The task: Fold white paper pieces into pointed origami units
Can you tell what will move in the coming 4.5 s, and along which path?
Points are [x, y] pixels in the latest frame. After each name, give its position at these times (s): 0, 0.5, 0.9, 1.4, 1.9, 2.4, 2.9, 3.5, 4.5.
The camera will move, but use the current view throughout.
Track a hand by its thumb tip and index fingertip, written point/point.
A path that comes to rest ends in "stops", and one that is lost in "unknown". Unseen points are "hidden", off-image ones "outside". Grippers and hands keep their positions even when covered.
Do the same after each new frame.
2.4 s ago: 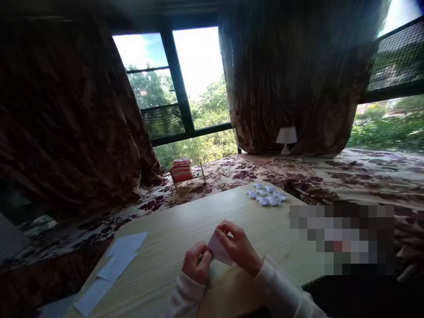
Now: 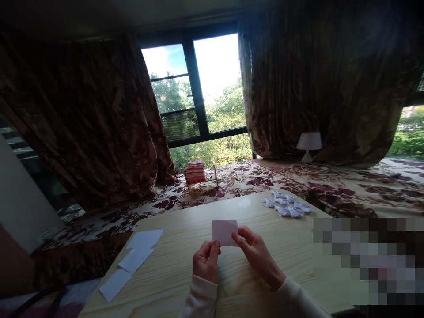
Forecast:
white paper piece: [225, 232] [223, 242] [224, 242] [224, 242] [225, 242] [226, 243] [229, 244] [230, 247] [219, 237]
left hand: [218, 241]/[220, 252] [222, 243]/[224, 254] [222, 244]/[226, 251] [223, 245]/[224, 254] [223, 244]/[225, 253] [224, 245]/[225, 256] [226, 247]/[227, 257] [229, 249]/[232, 252] [220, 243]/[223, 248]
right hand: [234, 233]/[229, 235] [230, 240]/[229, 246] [232, 238]/[233, 234] [234, 234]/[235, 234] [235, 233]/[234, 233] [234, 235]/[234, 237] [236, 234]/[235, 234] [236, 234]/[234, 235] [226, 244]/[230, 254]

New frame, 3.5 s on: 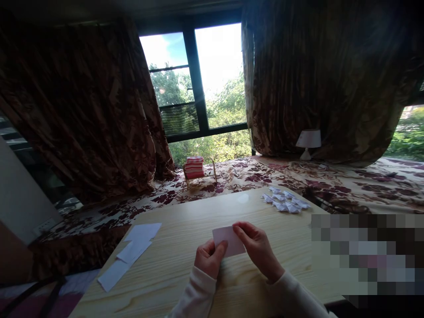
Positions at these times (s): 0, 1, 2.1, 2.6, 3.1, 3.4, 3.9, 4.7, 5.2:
white paper piece: [229, 240] [217, 231] [225, 247] [226, 248] [224, 248] [224, 246] [224, 246] [225, 246] [226, 241]
left hand: [227, 242]/[230, 245] [219, 236]/[221, 241] [216, 237]/[221, 250] [221, 244]/[225, 248] [222, 244]/[225, 247] [223, 247]/[227, 246] [223, 249]/[227, 247] [225, 244]/[230, 248] [226, 236]/[230, 245]
right hand: [235, 228]/[232, 229] [225, 238]/[228, 247] [232, 250]/[222, 246] [229, 244]/[220, 241] [229, 248]/[219, 246] [232, 246]/[219, 242] [231, 248]/[218, 245] [236, 249]/[222, 245] [236, 248]/[222, 243]

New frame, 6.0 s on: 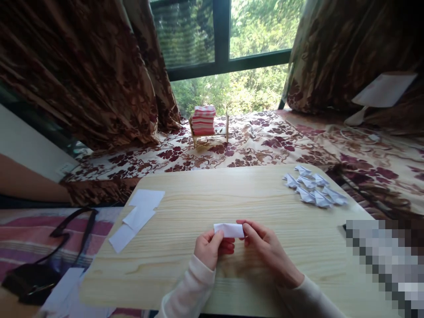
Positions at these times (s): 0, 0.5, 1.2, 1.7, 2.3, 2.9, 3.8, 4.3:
white paper piece: [229, 231] [230, 230] [228, 231] [228, 243] [233, 247] [234, 242] [237, 238] [236, 255]
left hand: [226, 229]/[229, 236] [229, 230]/[231, 234] [225, 230]/[229, 235] [225, 237]/[226, 248] [227, 247]/[225, 261] [228, 240]/[227, 257] [230, 246]/[232, 259] [227, 257]/[227, 272]
right hand: [244, 225]/[235, 224] [234, 228]/[232, 229] [230, 228]/[229, 232] [228, 234]/[227, 241] [233, 228]/[233, 239] [233, 231]/[239, 244] [230, 237]/[238, 251] [255, 213]/[247, 222]

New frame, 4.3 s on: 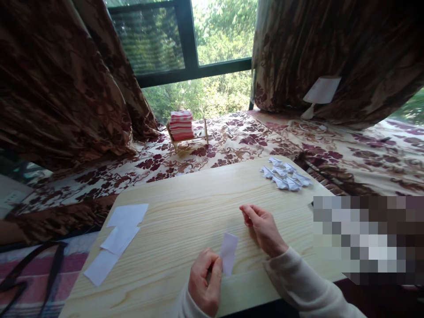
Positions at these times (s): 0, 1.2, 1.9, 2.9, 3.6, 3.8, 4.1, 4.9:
white paper piece: [229, 253] [226, 235] [226, 232] [220, 238] stops
left hand: [220, 257]/[222, 272] [219, 240]/[219, 255] [220, 241]/[222, 235] [214, 234]/[216, 244] [215, 234]/[217, 245] [215, 234]/[217, 245] [215, 234]/[218, 244] [218, 247]/[215, 227]
right hand: [240, 208]/[235, 218] [233, 219]/[235, 236] [234, 233]/[224, 224] [233, 232]/[232, 218] [232, 232]/[230, 222] [233, 232]/[231, 224] [233, 233]/[232, 229] [230, 237]/[230, 237]

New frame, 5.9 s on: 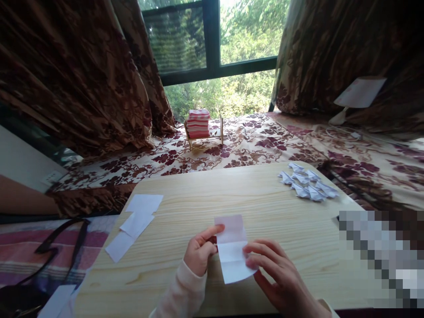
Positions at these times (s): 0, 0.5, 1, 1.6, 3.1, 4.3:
white paper piece: [233, 250] [237, 258] [235, 274] [239, 271] [238, 282] [235, 283]
left hand: [215, 250]/[225, 227] [226, 250]/[236, 238] [219, 260]/[229, 250] [237, 304]/[246, 290] [242, 312]/[240, 275] [233, 306]/[236, 273]
right hand: [256, 266]/[249, 267] [251, 278]/[245, 260] [244, 244]/[237, 236] [243, 251]/[241, 250] [246, 279]/[237, 271] [246, 285]/[236, 277]

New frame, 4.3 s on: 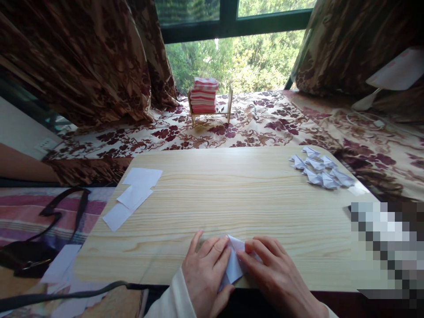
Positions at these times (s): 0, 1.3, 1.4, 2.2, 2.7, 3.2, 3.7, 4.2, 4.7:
white paper piece: [234, 261] [238, 259] [235, 260] [243, 262] [243, 262] [244, 262] [244, 262] [244, 262] [247, 259]
left hand: [231, 281]/[236, 251] [232, 264]/[238, 242] [229, 264]/[236, 242] [231, 262]/[237, 249] [229, 262]/[237, 249] [228, 263]/[237, 250] [229, 261]/[239, 247] [233, 262]/[240, 248] [236, 260]/[243, 245]
right hand: [248, 265]/[236, 256] [252, 264]/[236, 254] [252, 260]/[239, 253] [252, 253]/[252, 255] [252, 252]/[249, 252] [254, 252]/[252, 252] [254, 252]/[253, 251] [254, 252]/[250, 251] [259, 249]/[251, 245]

